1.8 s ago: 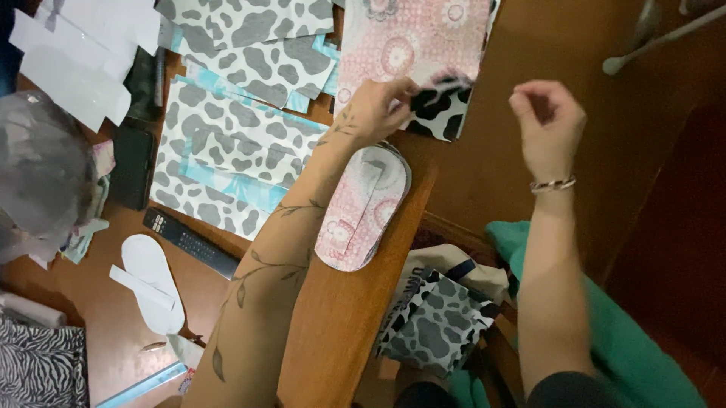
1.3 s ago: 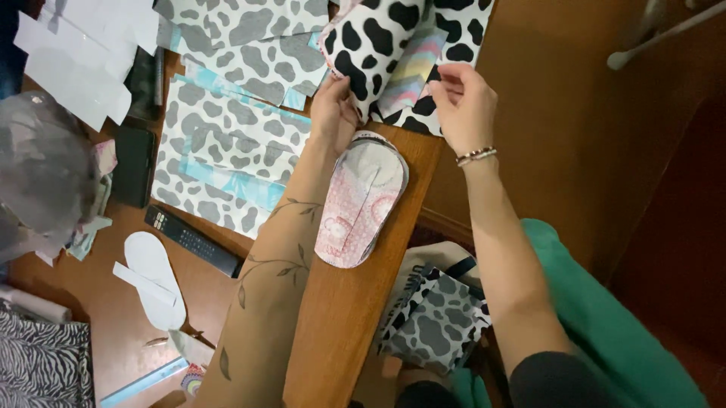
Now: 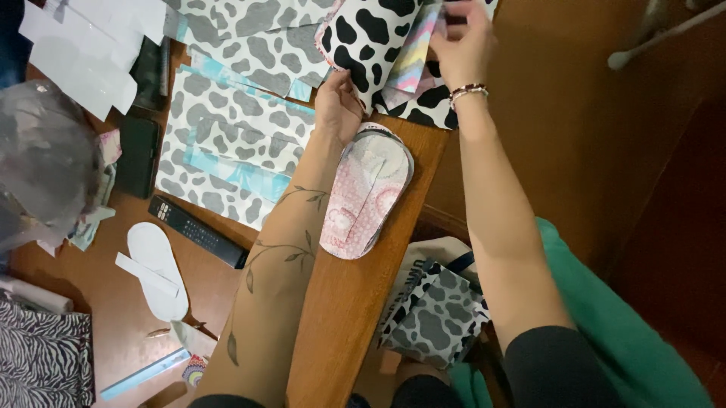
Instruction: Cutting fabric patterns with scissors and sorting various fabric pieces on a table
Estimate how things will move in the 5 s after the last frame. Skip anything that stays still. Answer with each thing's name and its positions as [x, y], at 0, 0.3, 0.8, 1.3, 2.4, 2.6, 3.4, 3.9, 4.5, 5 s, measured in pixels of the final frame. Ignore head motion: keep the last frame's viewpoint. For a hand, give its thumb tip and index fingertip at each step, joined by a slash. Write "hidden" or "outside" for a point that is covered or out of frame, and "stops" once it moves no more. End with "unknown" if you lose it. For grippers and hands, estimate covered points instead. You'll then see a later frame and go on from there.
pink and cow-print fabric layers: [365, 41] [383, 41] [415, 50] [415, 50] hidden hidden hidden hidden hidden hidden
small grey cow-print fabric rectangle: hidden [501, 16] [390, 178] [233, 374] outside outside outside outside outside outside
red mandala-print fabric scrap: [194, 354] [194, 354] [194, 354] [194, 354] [194, 354] [194, 354] outside outside outside outside
metal scissors: hidden hidden hidden [234, 391] [234, 391] [222, 384] [235, 391] [261, 358] [278, 380] outside
left hand: [348, 73]/[347, 70] [368, 71]/[364, 67] [355, 168]/[380, 153] [215, 390]/[232, 384] outside outside outside outside outside outside
right hand: [434, 32]/[444, 15] [503, 18]/[553, 2] [410, 190]/[415, 177] [252, 360]/[255, 345] [261, 394]/[252, 391] [232, 400]/[230, 391] outside [268, 386]/[272, 381] [280, 398]/[287, 398] outside

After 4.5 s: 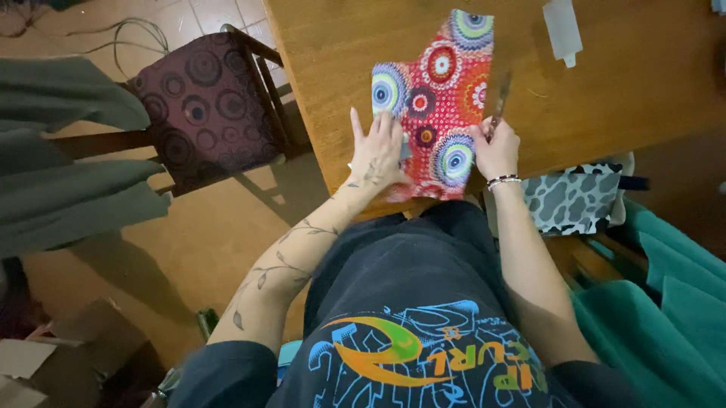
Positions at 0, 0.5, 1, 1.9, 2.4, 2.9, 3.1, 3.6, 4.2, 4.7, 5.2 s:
small grey cow-print fabric rectangle: [397, 152] [385, 154] [419, 105] [427, 105] [430, 118] [383, 69] [372, 43] [442, 129] [444, 134] stops
red mandala-print fabric scrap: [436, 111] [435, 117] [428, 129] [398, 126] [416, 144] [414, 135] [412, 125] [401, 126] stops
metal scissors: [498, 111] [492, 121] [477, 67] [478, 52] [496, 100] [476, 41] [488, 54] [486, 75] [452, 73] stops
left hand: [411, 190]/[396, 131] [389, 191]/[383, 129] [416, 106]/[409, 96] [421, 103]/[408, 103] [428, 160]/[435, 153] [387, 116]/[380, 113] [384, 89]/[384, 77] [446, 152]/[441, 142] [449, 159]/[448, 159] [443, 143]/[435, 129] [444, 158]/[441, 131]
right hand: [474, 127]/[485, 133] [466, 145]/[485, 147] [437, 106]/[467, 107] [464, 106]/[487, 83] [496, 137]/[505, 117] [460, 83]/[485, 62] [465, 87]/[491, 75] [464, 110]/[484, 102] [447, 117]/[459, 93] [446, 116]/[459, 97] [456, 116]/[465, 98]

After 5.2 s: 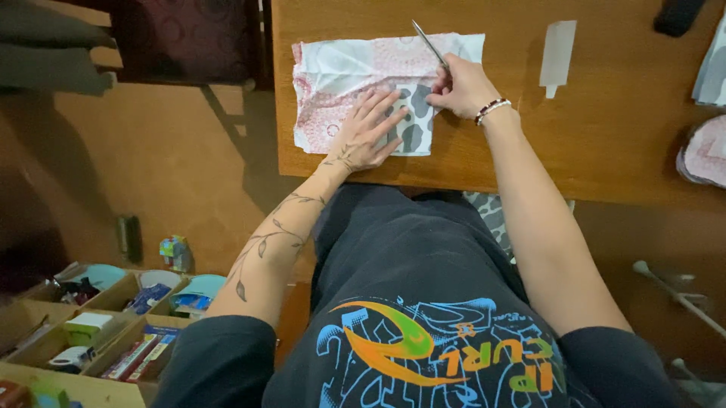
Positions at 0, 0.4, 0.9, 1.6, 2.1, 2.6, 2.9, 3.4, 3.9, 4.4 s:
metal scissors: [439, 57] [439, 59] [438, 60] [452, 50] [440, 57] [404, 57] [416, 56] stops
orange pen: outside outside outside outside outside outside outside [464, 78] [425, 88] [425, 88]
left hand: [402, 138]/[408, 109] [404, 140]/[410, 109] [404, 140]/[411, 110] [405, 139]/[412, 111] [419, 130]/[418, 111] [410, 136]/[428, 105] [408, 134]/[426, 103] [417, 133]/[427, 106] [415, 134]/[422, 114] [417, 136]/[424, 116]
right hand: [429, 100]/[443, 84] [431, 102]/[441, 85] [431, 102]/[440, 85] [443, 71]/[451, 78] [449, 59]/[437, 41] [404, 54]/[403, 45] outside [426, 77]/[428, 70] [407, 91]/[409, 83] [409, 91]/[408, 85]

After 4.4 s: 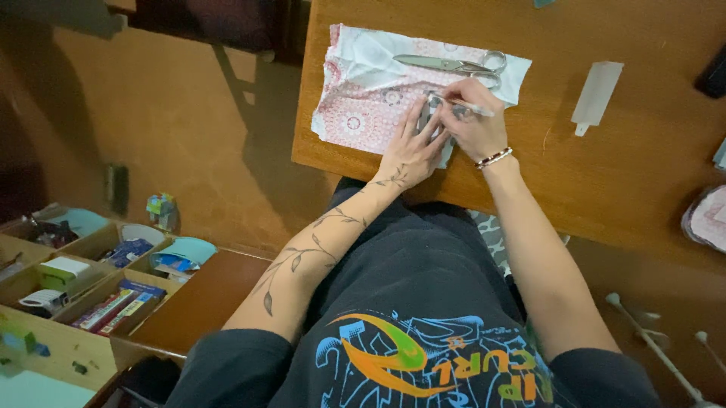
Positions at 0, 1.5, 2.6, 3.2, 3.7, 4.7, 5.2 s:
small grey cow-print fabric rectangle: [433, 129] [441, 128] [442, 127] [442, 127] [442, 129] [478, 113] [476, 115]
red mandala-print fabric scrap: [400, 91] [400, 91] [400, 91] [400, 91] [400, 91] [427, 102] [436, 98]
orange pen: [463, 104] [490, 113] [499, 119] [493, 127] [487, 142] [477, 136] [498, 136]
left hand: [440, 147]/[452, 129] [434, 145]/[462, 114] [440, 129]/[461, 103] [442, 122]/[461, 102] [443, 123]/[463, 102] [469, 109]/[456, 101] [461, 114]/[462, 99]
right hand: [443, 102]/[443, 95] [473, 110]/[472, 106] [482, 112]/[482, 110] [480, 124]/[477, 116] [472, 141]/[470, 135] [459, 151]/[476, 155] [472, 143]/[489, 152]

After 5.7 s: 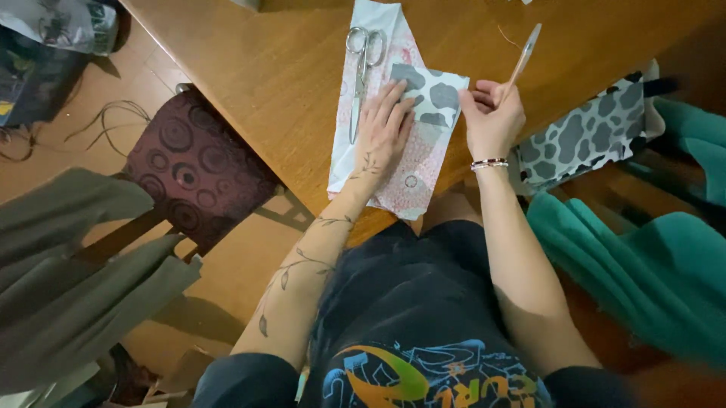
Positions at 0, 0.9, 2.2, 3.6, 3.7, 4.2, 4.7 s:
small grey cow-print fabric rectangle: [429, 95] [430, 94] [430, 88] [410, 74] stops
orange pen: [521, 63] [517, 53] [477, 79] [474, 55] [473, 53] [469, 58] [475, 64]
left hand: [414, 111]/[413, 102] [402, 113]/[415, 94] [454, 105]/[456, 90] [442, 79]/[441, 44] stops
right hand: [461, 91]/[480, 85] [455, 88]/[482, 87] [449, 118]/[479, 115] [464, 52]/[464, 46] [463, 50]/[462, 46] [462, 54]/[459, 50] [463, 60]/[461, 56]

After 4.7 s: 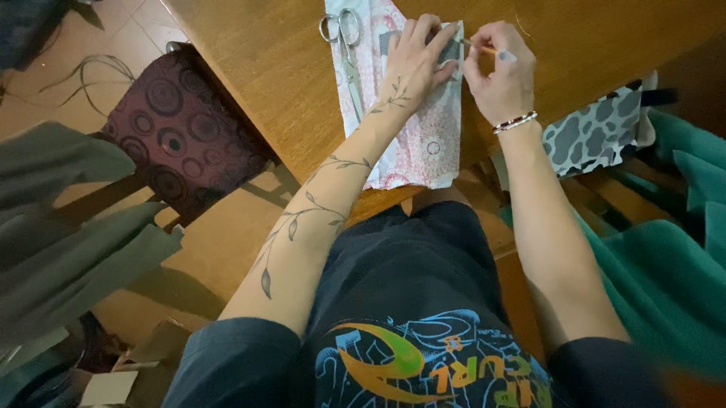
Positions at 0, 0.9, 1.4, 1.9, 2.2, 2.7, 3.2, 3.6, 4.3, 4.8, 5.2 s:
small grey cow-print fabric rectangle: [420, 54] [421, 52] [421, 53] [422, 51] [411, 39] [423, 46] stops
red mandala-print fabric scrap: [399, 91] [399, 91] [399, 91] [402, 90] [395, 93] [438, 88] [445, 82] stops
orange pen: [489, 50] [489, 76] [488, 86] [537, 59] [453, 107] [490, 33] [447, 13] [496, 25] [468, 27] [461, 43] [455, 52]
left hand: [451, 61]/[455, 26] [457, 64]/[456, 28] [454, 63]/[455, 27] [454, 62]/[452, 25] [436, 41]/[420, 6] [395, 53]/outside [405, 74]/[432, 20] [406, 85]/[437, 16] stops
right hand: [478, 44]/[477, 40] [474, 73]/[476, 68] [473, 84]/[476, 78] [494, 80]/[491, 86] [430, 126]/[453, 120] [473, 78]/[492, 56] [429, 66]/[445, 31] [477, 16]/[479, 14] [459, 29]/[454, 23] [451, 43]/[447, 38] [448, 54]/[443, 51]

